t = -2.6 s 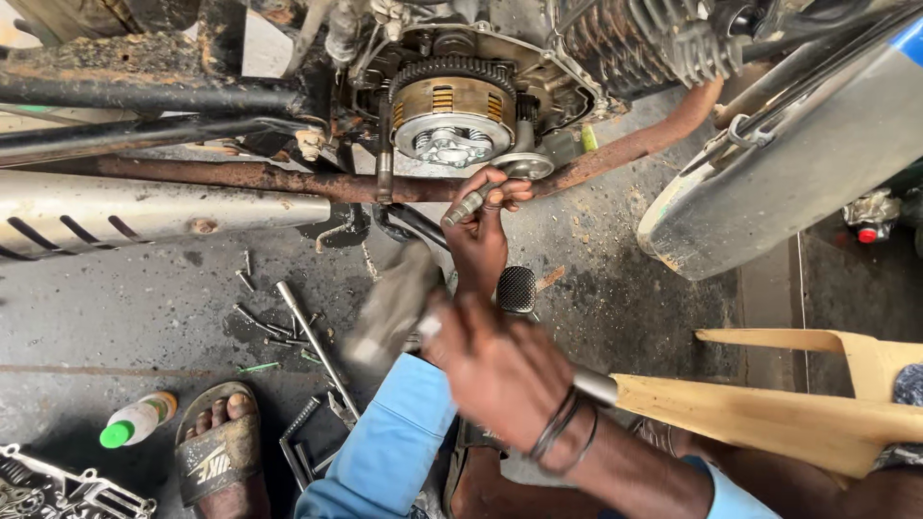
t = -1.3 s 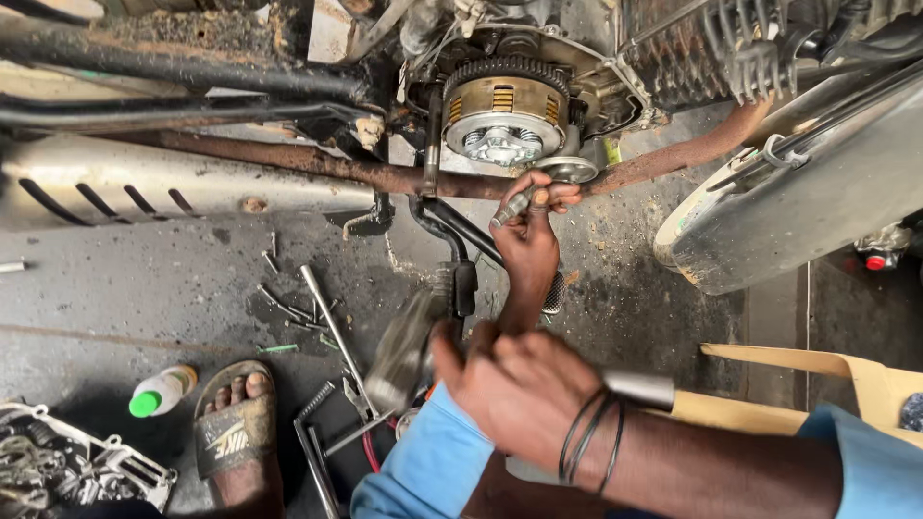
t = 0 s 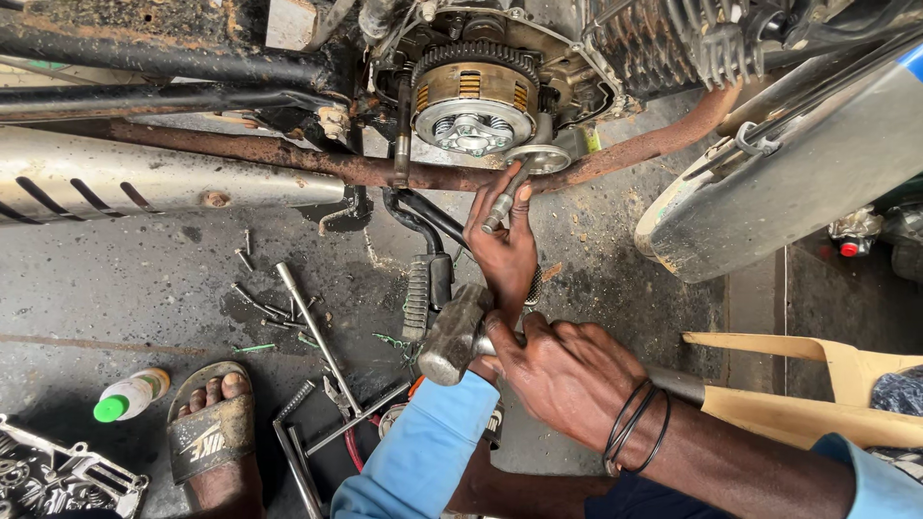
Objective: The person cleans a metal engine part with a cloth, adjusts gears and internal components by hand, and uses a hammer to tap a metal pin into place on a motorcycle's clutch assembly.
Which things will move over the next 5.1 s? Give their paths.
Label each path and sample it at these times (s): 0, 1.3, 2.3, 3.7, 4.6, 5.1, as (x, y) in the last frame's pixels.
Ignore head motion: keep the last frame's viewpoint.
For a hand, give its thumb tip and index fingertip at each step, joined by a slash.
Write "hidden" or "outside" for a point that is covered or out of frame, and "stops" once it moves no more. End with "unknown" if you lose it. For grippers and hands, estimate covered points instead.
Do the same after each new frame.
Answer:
steel hammer with metal handle: (500, 345) (496, 316) (504, 342) (486, 349) (458, 381) (468, 373)
left hand: (524, 183)/(514, 163) (521, 192)/(489, 194) (518, 192)/(508, 187) (526, 186)/(530, 204) stops
right hand: (487, 371)/(499, 321) (527, 328)/(506, 264) (508, 365)/(505, 304) (533, 358)/(492, 312) (479, 400)/(451, 351) (505, 387)/(459, 340)

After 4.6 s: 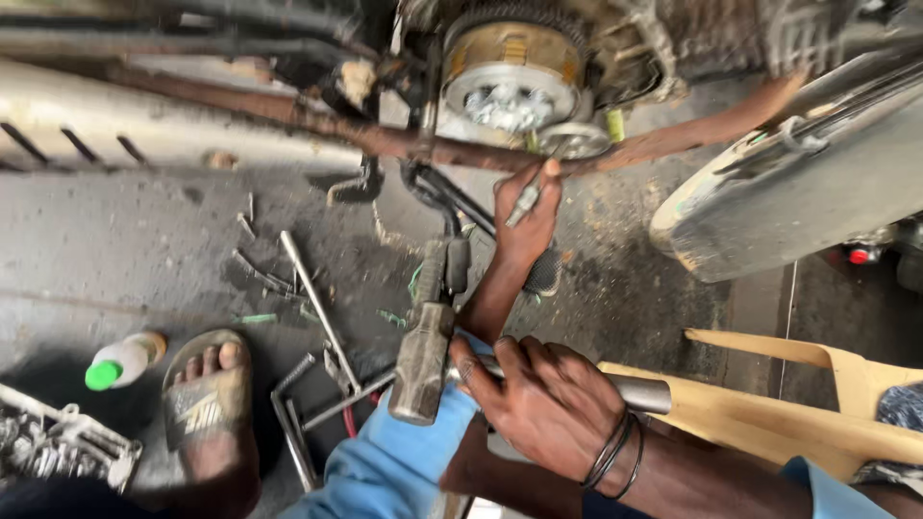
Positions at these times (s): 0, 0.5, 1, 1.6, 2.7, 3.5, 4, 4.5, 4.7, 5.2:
steel hammer with metal handle: (472, 372) (481, 364) (478, 386) (592, 417) (610, 407) (609, 405) (657, 306) (779, 455) (640, 299) (664, 316)
steel pin punch: (529, 195) (530, 196) (530, 204) (539, 195) (535, 193) (558, 183) (562, 177) (570, 170) (568, 188) (555, 189)
left hand: (549, 168)/(552, 189) (555, 171)/(558, 186) (554, 173)/(557, 191) (570, 169)/(552, 165) (559, 174)/(543, 165) (544, 175)/(565, 143) (534, 171)/(566, 141) (541, 174)/(566, 132) (548, 181)/(569, 139) (537, 189)/(562, 147)
right hand: (492, 393)/(465, 340) (518, 380)/(475, 329) (516, 406)/(481, 353) (591, 437)/(591, 378) (610, 432)/(609, 374) (611, 426)/(610, 379) (624, 313)/(640, 280) (721, 404)/(715, 380) (609, 318)/(609, 294) (623, 329)/(630, 302)

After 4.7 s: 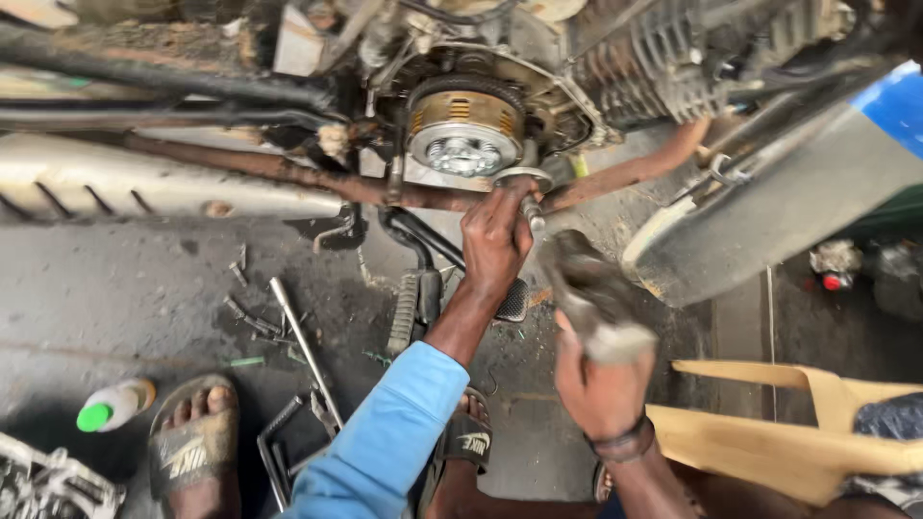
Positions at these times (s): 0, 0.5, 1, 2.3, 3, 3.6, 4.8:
steel hammer with metal handle: (597, 306) (619, 320) (571, 265) (612, 296) (560, 263) (563, 316) (550, 274)
steel pin punch: (532, 213) (521, 215) (528, 195) (508, 213) (517, 197) (506, 232) (515, 201)
left hand: (515, 208)/(528, 170) (506, 216)/(522, 178) (513, 202)/(527, 165) (508, 213)/(513, 171) (503, 202)/(518, 165) (501, 230)/(498, 175) (507, 207)/(515, 168)
right hand: (571, 326)/(570, 304) (584, 335)/(588, 310) (543, 284)/(549, 263) (580, 311)/(582, 288) (530, 289)/(535, 265) (530, 313)/(521, 290) (532, 295)/(533, 273)

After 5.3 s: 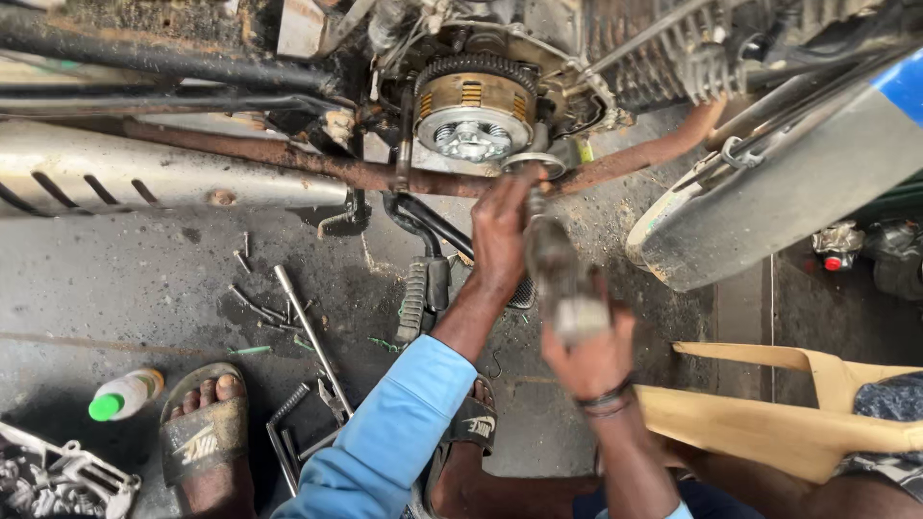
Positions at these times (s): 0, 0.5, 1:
steel hammer with metal handle: (565, 285) (568, 355) (451, 401)
steel pin punch: (537, 200) (511, 224) hidden
left hand: (523, 208)/(537, 171) (528, 231)/(519, 223) (465, 392)/(441, 376)
right hand: (549, 319)/(566, 318) (542, 349)/(539, 358) (459, 366)/(445, 363)

